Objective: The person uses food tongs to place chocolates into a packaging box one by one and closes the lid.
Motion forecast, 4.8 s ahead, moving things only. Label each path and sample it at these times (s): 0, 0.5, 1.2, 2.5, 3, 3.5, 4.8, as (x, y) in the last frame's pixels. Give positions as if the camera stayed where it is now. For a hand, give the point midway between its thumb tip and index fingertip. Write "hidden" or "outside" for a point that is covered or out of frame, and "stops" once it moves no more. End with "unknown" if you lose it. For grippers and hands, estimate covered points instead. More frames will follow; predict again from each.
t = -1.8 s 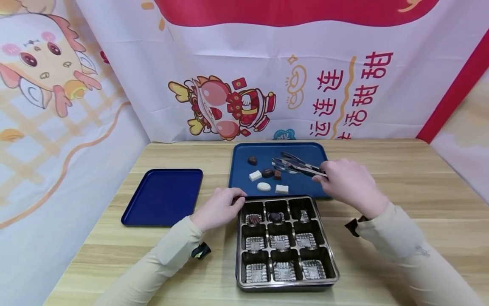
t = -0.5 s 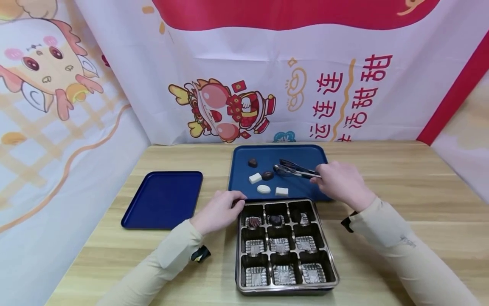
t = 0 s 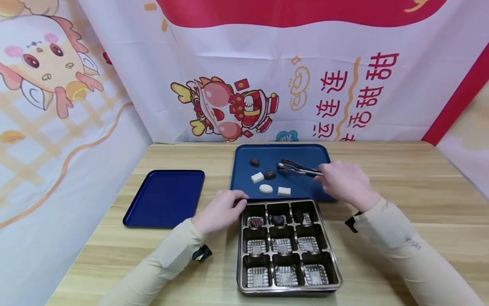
metal food tongs: (306, 171) (310, 174) (319, 170) (326, 162) (325, 167) (320, 174) (295, 223)
square striped brown chocolate: (282, 169) (285, 175) (291, 169) (290, 158) (285, 162) (279, 170) (253, 229)
right hand: (316, 181) (323, 182) (330, 179) (341, 172) (342, 176) (340, 184) (315, 224)

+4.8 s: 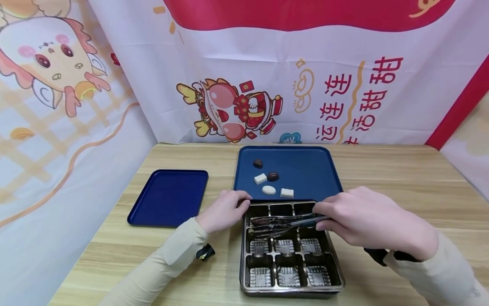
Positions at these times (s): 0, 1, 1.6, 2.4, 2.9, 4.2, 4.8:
metal food tongs: (296, 223) (293, 231) (294, 231) (307, 184) (310, 168) (301, 168) (298, 170)
square striped brown chocolate: (255, 228) (254, 241) (259, 246) stops
right hand: (316, 224) (311, 231) (312, 231) (319, 188) (320, 173) (313, 174) (311, 175)

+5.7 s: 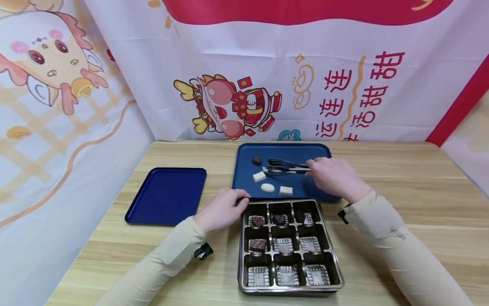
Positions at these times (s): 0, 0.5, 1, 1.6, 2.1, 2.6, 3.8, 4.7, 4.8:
metal food tongs: (294, 168) (293, 169) (296, 167) (302, 163) (307, 161) (314, 160) (322, 184) (322, 217) (323, 218)
oval dark chocolate: (271, 173) (271, 173) (271, 171) (277, 165) (281, 160) (283, 160) (282, 186) (279, 222) (280, 222)
right hand: (306, 174) (305, 174) (309, 173) (315, 170) (320, 168) (329, 169) (340, 191) (344, 219) (345, 221)

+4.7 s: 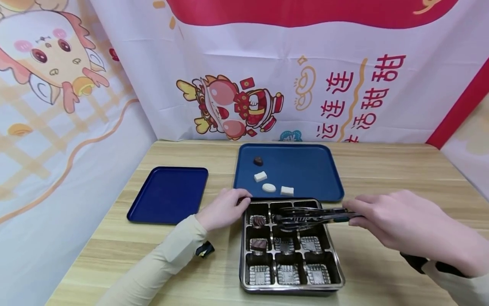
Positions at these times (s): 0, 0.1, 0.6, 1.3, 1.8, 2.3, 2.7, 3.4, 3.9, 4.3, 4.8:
metal food tongs: (323, 217) (325, 217) (322, 224) (320, 229) (321, 229) (322, 199) (328, 188) (324, 172) (311, 158) (288, 156) (274, 161)
oval dark chocolate: (280, 221) (281, 221) (281, 230) (281, 238) (284, 245) stops
right hand: (345, 218) (346, 220) (341, 225) (337, 230) (337, 229) (339, 202) (342, 190) (339, 180) (323, 168) (299, 166) (283, 168)

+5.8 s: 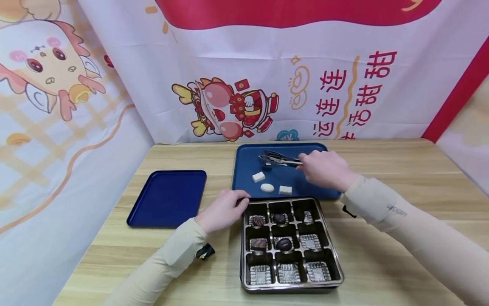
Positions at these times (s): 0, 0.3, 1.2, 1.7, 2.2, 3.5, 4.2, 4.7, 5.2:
metal food tongs: (286, 161) (292, 160) (321, 167) (340, 170) (349, 187) (353, 229) (351, 229) (351, 221) (339, 185)
heart-shaped dark chocolate: (265, 159) (269, 158) (291, 160) (302, 164) (304, 184) (306, 232) (308, 235) (309, 241) (309, 241)
right hand: (297, 170) (303, 169) (334, 180) (357, 182) (369, 199) (374, 236) (371, 238) (368, 227) (352, 194)

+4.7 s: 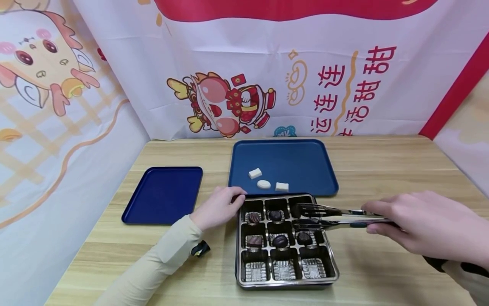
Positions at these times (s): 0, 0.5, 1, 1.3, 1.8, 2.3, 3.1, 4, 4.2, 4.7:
metal food tongs: (345, 218) (334, 183) (317, 176) (311, 180) (310, 180) (309, 182) (318, 173) (322, 166) (320, 168) (313, 185)
rectangular white chocolate: (282, 186) (282, 186) (282, 186) (282, 186) (282, 186) (281, 185) (293, 173) (291, 161) (288, 164) (274, 185)
right hand: (362, 225) (348, 191) (326, 182) (320, 182) (319, 184) (319, 188) (332, 182) (336, 175) (335, 177) (329, 190)

